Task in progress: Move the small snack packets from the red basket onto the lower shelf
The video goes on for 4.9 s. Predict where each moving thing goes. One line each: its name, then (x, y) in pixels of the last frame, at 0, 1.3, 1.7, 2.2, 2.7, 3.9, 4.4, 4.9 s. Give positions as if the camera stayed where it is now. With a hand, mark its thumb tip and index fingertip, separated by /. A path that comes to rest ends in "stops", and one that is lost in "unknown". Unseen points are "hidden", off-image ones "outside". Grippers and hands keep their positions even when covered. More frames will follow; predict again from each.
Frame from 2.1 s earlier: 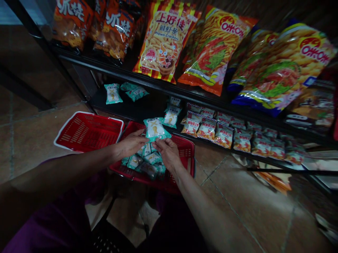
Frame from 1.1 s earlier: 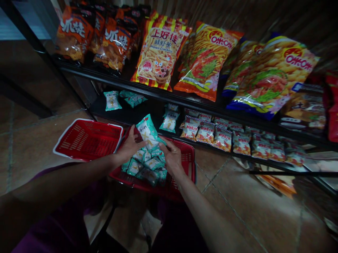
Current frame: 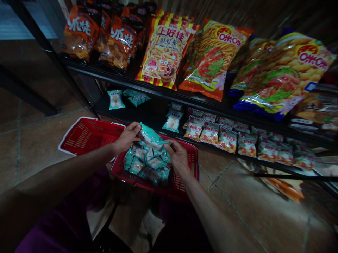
small teal and white snack packet: (152, 137) (151, 134) (151, 137) (147, 138) (151, 149) (150, 141) stops
left hand: (143, 126)/(141, 129) (141, 125)/(140, 127) (142, 125)/(145, 129) (143, 129)/(141, 129) (151, 135)/(150, 135) (149, 134)/(152, 135) stops
right hand: (164, 145)/(164, 143) (163, 147)/(162, 146) (157, 153)/(150, 153) (146, 160)/(142, 159) (163, 141)/(161, 140) (161, 144)/(160, 140) (159, 147)/(154, 141) (160, 147)/(155, 142)

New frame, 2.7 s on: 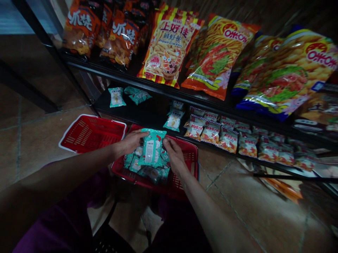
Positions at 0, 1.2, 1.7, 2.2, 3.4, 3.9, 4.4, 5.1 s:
small teal and white snack packet: (152, 148) (151, 140) (150, 140) (150, 140) (151, 135) (150, 135) (150, 137) (156, 141)
right hand: (164, 140)/(162, 138) (162, 143)/(161, 139) (160, 146)/(155, 139) (161, 145)/(156, 141) (161, 143)/(166, 138) (161, 146)/(166, 135) (160, 149)/(155, 135) (150, 152)/(154, 138)

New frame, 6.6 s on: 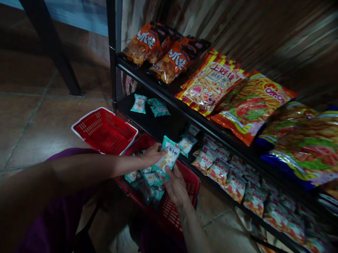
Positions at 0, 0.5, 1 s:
small teal and white snack packet: (167, 157) (164, 153) (173, 135)
left hand: (167, 150)/(165, 148) (164, 143)/(162, 145) (170, 132)/(167, 132)
right hand: (167, 165)/(168, 157) (163, 161)/(165, 154) (167, 144)/(170, 143)

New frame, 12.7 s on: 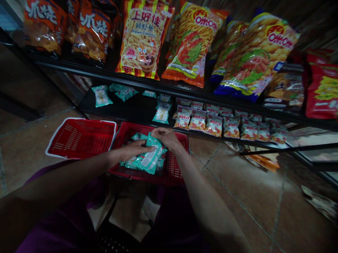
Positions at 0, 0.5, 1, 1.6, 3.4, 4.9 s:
small teal and white snack packet: (151, 154) (146, 137) (146, 135) (142, 131) (137, 130) (145, 127)
left hand: (156, 149)/(155, 148) (146, 132)/(147, 130) (144, 128)/(147, 128) (138, 125)/(140, 125) (132, 125)/(132, 125) (131, 125)/(129, 124)
right hand: (150, 135)/(152, 134) (157, 129)/(156, 126) (151, 132)/(150, 132) (150, 133)/(149, 131) (147, 136)/(151, 126) (158, 129)/(157, 132)

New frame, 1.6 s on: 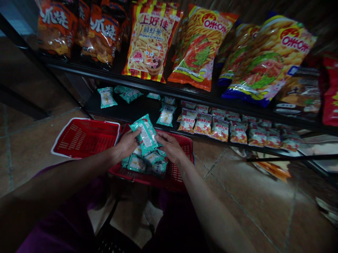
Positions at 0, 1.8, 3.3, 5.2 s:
left hand: (143, 127)/(145, 128) (136, 127)/(136, 127) (135, 127)/(133, 126) (131, 122)/(130, 125)
right hand: (155, 137)/(153, 134) (151, 139)/(155, 129) (162, 132)/(161, 135) (157, 137)/(157, 143)

